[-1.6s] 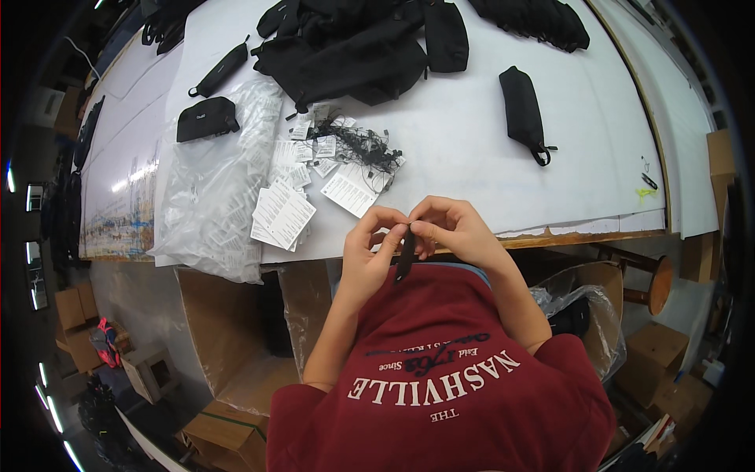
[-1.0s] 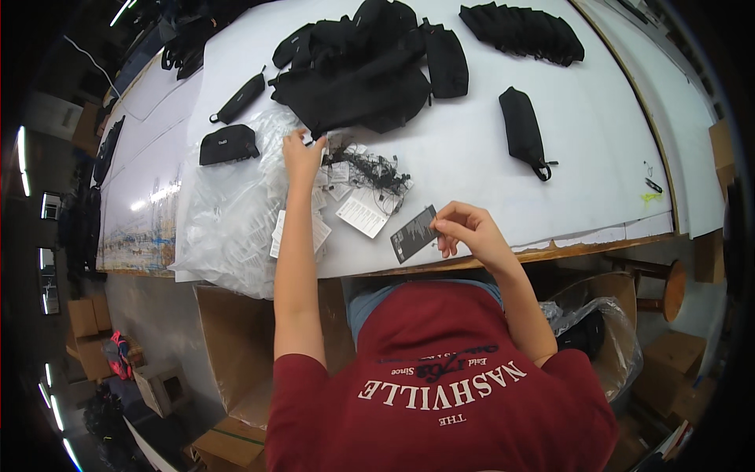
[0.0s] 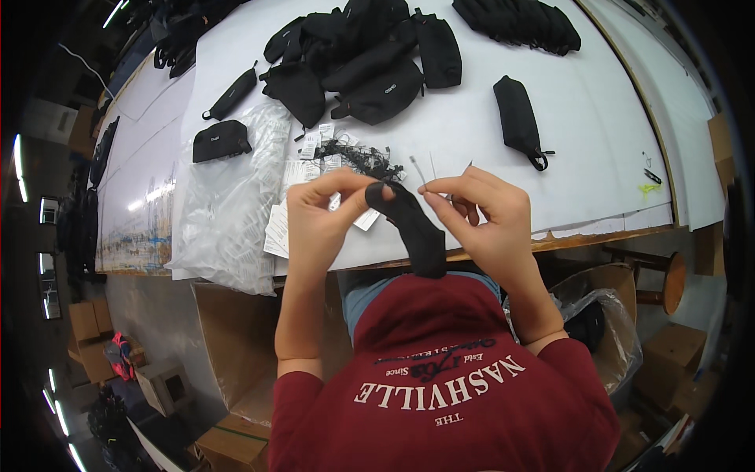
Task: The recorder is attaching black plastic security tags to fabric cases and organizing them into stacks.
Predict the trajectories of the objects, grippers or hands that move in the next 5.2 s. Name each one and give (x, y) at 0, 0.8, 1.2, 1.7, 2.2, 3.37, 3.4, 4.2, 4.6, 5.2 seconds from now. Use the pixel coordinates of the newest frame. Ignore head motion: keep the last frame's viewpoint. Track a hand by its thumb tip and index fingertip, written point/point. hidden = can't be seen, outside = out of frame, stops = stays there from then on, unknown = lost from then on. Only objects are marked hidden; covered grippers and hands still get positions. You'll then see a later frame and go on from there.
black fabric zipper pouch: (419, 234) (418, 233) (400, 229) (408, 225) (452, 229) (474, 216) (472, 219) (404, 233) (401, 239) (409, 250)
black hang tag with string: (462, 183) (462, 199) (453, 175) (457, 170) (448, 197) hidden hidden (498, 206) (509, 206) (472, 176)
left hand: (379, 188)/(381, 184) (332, 196)/(334, 189) (425, 222)/(433, 210) (428, 228)/(424, 221) (430, 240)/(417, 222) (450, 230)/(448, 218) (448, 232)/(446, 220) (383, 246)/(385, 231) (382, 252)/(371, 244) (396, 268)/(389, 255)
right hand: (436, 199)/(432, 190) (484, 193)/(478, 173) (471, 190)/(472, 197) (438, 209)/(444, 208) (482, 156)/(477, 172) (509, 161)/(482, 153) (501, 170)/(473, 160) (484, 214)/(481, 193) (510, 216)/(513, 207) (476, 164)/(462, 176)

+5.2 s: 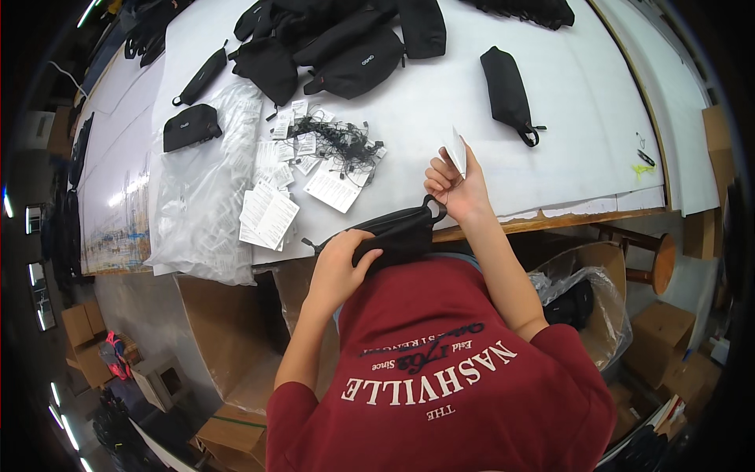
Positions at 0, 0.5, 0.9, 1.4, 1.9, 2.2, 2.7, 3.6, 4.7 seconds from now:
black fabric zipper pouch: (389, 237) (388, 230) (412, 235) (412, 237) (400, 235) (405, 239) (410, 234) (395, 201) (425, 195)
black hang tag with string: (457, 152) (445, 154) (403, 194) (399, 201) hidden hidden hidden hidden hidden
left hand: (378, 252)/(370, 238) (374, 238)/(365, 231) (401, 245)/(397, 232) (397, 250)/(394, 236) (398, 253)/(399, 243) (394, 251)/(394, 240) (400, 249)/(408, 236) (315, 161)/(304, 150) (422, 208)/(421, 199)
right hand: (461, 139)/(446, 152) (439, 146)/(434, 149) (403, 201)/(423, 202) (399, 205)/(413, 208) (402, 240)/(415, 233) (419, 253)/(424, 233) (426, 249)/(441, 230) (439, 222)/(444, 211) (440, 225)/(448, 214)

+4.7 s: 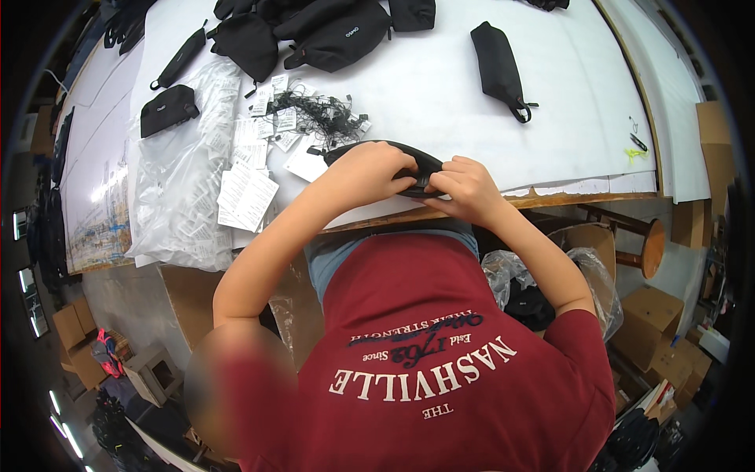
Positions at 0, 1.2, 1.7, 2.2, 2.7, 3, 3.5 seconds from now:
black fabric zipper pouch: (413, 169) (405, 166) (385, 163) (329, 160) (332, 159) (340, 150) (388, 186)
left hand: (410, 183)/(409, 173) (387, 168)/(393, 166) (341, 155)/(342, 148) (340, 169)/(339, 149) (337, 159)/(341, 144) (336, 151)/(331, 138) (389, 173)/(387, 160)
right hand: (429, 200)/(437, 189) (410, 176)/(422, 165) (422, 186)/(423, 171) (383, 187)/(391, 169) (389, 163)/(407, 165) (432, 140)/(424, 171) (413, 111)/(413, 101)

